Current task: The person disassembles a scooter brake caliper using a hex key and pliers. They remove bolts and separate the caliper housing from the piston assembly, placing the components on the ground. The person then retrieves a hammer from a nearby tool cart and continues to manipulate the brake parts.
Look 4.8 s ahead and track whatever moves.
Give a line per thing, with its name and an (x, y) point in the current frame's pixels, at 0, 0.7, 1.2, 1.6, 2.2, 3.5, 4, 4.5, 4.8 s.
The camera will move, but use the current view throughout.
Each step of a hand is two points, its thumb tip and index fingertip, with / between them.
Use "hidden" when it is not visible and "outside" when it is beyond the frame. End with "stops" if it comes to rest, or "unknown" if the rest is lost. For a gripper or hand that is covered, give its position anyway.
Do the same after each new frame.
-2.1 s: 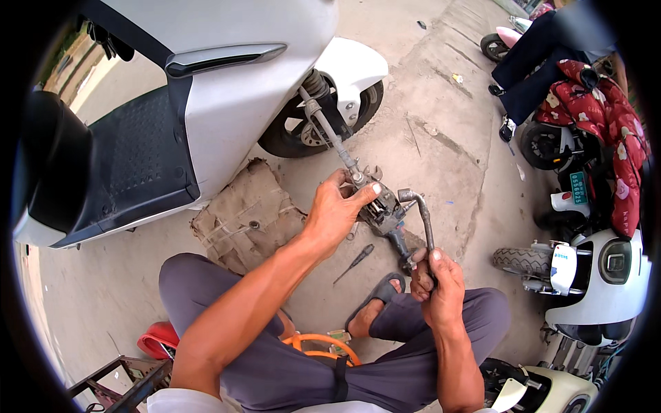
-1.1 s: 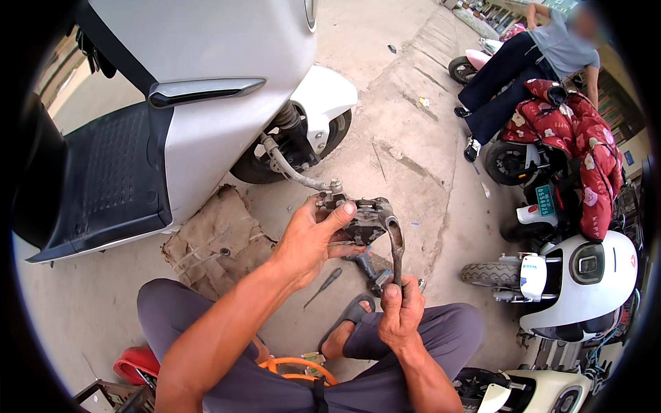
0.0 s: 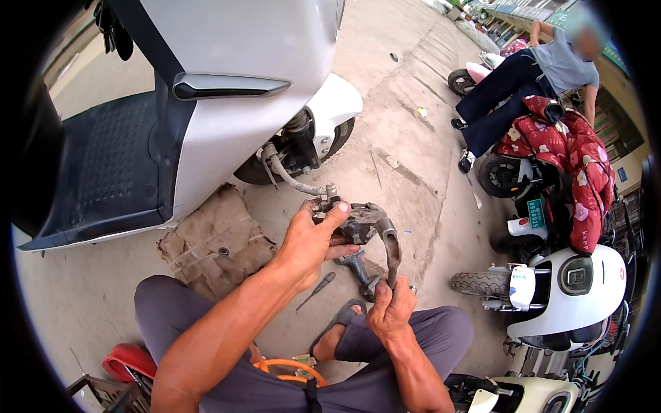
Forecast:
scooter brake caliper: (351, 222) (348, 220) (346, 221) (345, 220) (347, 222) (341, 220) (344, 224) (334, 231) (325, 242)
L-shaped socket wrench: (393, 253) (375, 236) (381, 237) (378, 232) (392, 244) (367, 236) (381, 244) (395, 231) (364, 259)
left hand: (347, 202)/(341, 209) (343, 204)/(338, 211) (341, 204)/(337, 211) (340, 204)/(335, 210) (339, 205)/(335, 210) (335, 208)/(334, 212) (334, 208)/(332, 212) (321, 221)/(321, 217) (313, 233)/(323, 214)
right hand: (376, 283)/(382, 276) (372, 271)/(375, 269) (377, 273)/(379, 268) (374, 268)/(377, 266) (370, 272)/(377, 266) (368, 268)/(372, 264) (370, 272)/(377, 267) (386, 259)/(379, 274) (365, 280)/(372, 285)

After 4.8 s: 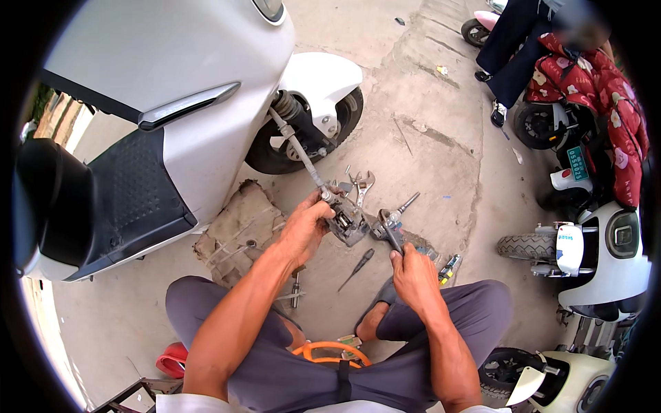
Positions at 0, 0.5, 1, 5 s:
scooter brake caliper: (346, 220) (340, 201) (305, 184) hidden
L-shaped socket wrench: (391, 233) (368, 262) (349, 288) (349, 288)
left hand: (331, 213)/(341, 192) (329, 203)/(337, 181) (307, 189)/(300, 168) unknown
right hand: (395, 254)/(404, 259) (376, 280)/(381, 276) (357, 287)/(366, 264) unknown

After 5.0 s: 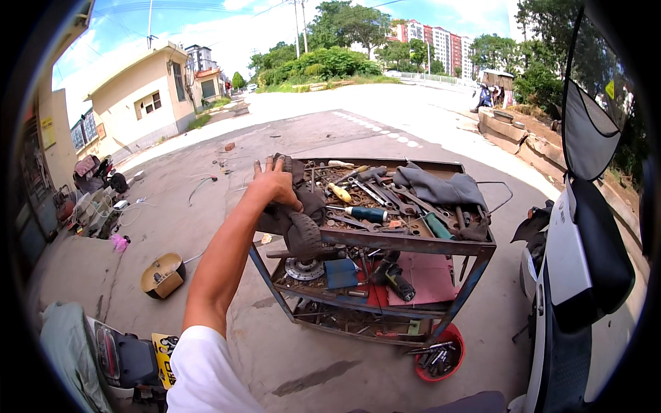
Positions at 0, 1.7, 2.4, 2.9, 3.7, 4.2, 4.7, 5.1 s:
dark brown rag: (294, 210) (256, 185) (256, 185) (256, 185) hidden hidden hidden hidden
left hand: (301, 210)/(284, 180) (303, 188)/(312, 182) (295, 166)/(301, 152) (306, 137)/(301, 128) unknown

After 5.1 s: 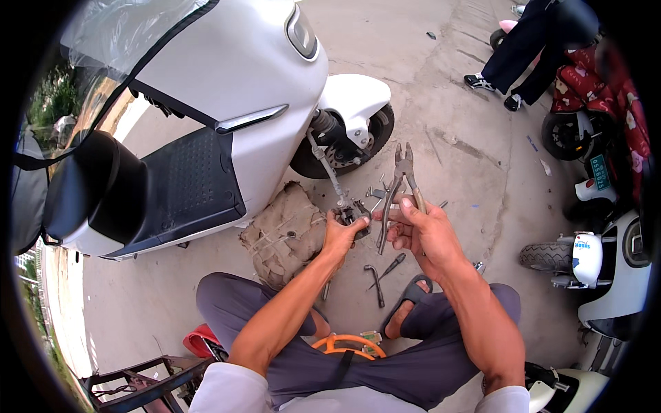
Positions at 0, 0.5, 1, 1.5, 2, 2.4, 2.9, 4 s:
scooter brake caliper: (351, 216) (323, 241) (310, 247) (308, 246) (304, 247) (309, 245) stops
metal pliers: (403, 181) (409, 196) (384, 235) (389, 235) (390, 231) (391, 233) (394, 233) (402, 228)
left hand: (363, 217)/(341, 208) (365, 254)/(346, 224) (354, 265)/(332, 230) (355, 270)/(334, 231) (355, 270)/(334, 233) (359, 270)/(337, 235) (359, 267)/(333, 234) (363, 267)/(347, 228)
right hand: (405, 199)/(389, 203) (422, 243)/(412, 231) (427, 231)/(403, 222) (422, 232)/(409, 219) (428, 222)/(410, 214) (427, 224)/(408, 216) (434, 225)/(417, 218) (436, 216)/(430, 210)

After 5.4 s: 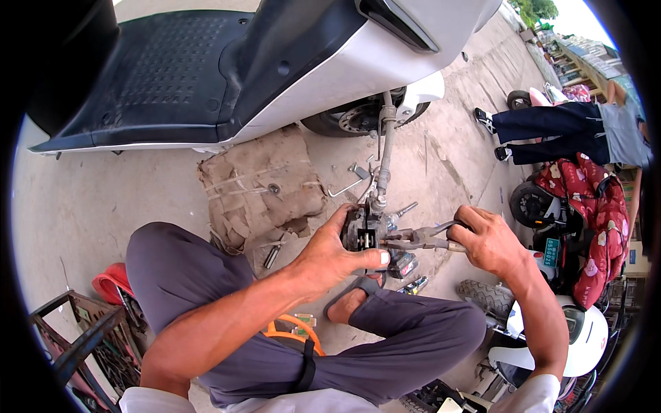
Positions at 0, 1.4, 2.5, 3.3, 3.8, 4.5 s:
left hand: (388, 260)/(375, 213) (399, 260)/(379, 214) (394, 256)/(374, 211) (393, 255)/(374, 210) (393, 253)/(373, 209) (368, 217)/(378, 204)
right hand: (461, 243)/(462, 235) (464, 244)/(465, 236) (460, 248)/(460, 239) (465, 239)/(462, 234) (465, 229)/(460, 219) (400, 226)/(394, 208)

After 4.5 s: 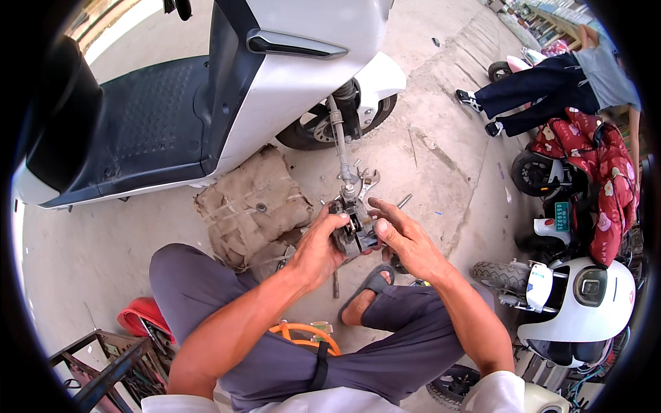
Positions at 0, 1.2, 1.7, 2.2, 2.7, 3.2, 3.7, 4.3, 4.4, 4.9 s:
scooter brake caliper: (354, 227) (363, 222) (362, 217) (367, 214) (357, 211) (350, 217) (343, 218) (335, 214) stops
left hand: (346, 218)/(358, 205) (360, 198)/(375, 198) (369, 219)/(365, 198) (352, 215)/(369, 194) (333, 215)/(364, 195) (323, 221)/(347, 203) (336, 223)/(345, 197) (326, 214)/(329, 182) (334, 219)/(332, 182) (337, 215)/(329, 182)
right hand: (379, 220)/(377, 206) (363, 258)/(374, 189) (364, 248)/(373, 194) (366, 259)/(386, 185) (358, 252)/(376, 188) (349, 257)/(372, 191) (336, 253)/(361, 193) (329, 253)/(347, 189) stops

